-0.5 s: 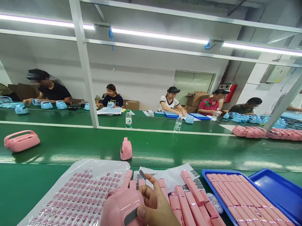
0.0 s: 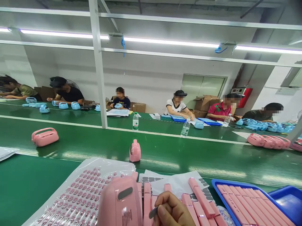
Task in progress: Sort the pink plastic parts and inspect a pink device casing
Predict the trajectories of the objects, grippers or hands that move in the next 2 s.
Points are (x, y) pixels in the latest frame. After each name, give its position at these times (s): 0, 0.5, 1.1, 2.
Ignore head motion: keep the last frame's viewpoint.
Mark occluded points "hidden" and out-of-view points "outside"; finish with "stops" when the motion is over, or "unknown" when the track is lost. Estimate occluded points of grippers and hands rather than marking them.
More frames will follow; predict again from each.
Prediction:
pink device casing: hidden (125, 209) (128, 211) (141, 198)
gray oval rubber pad: (147, 200) outside outside (149, 214)

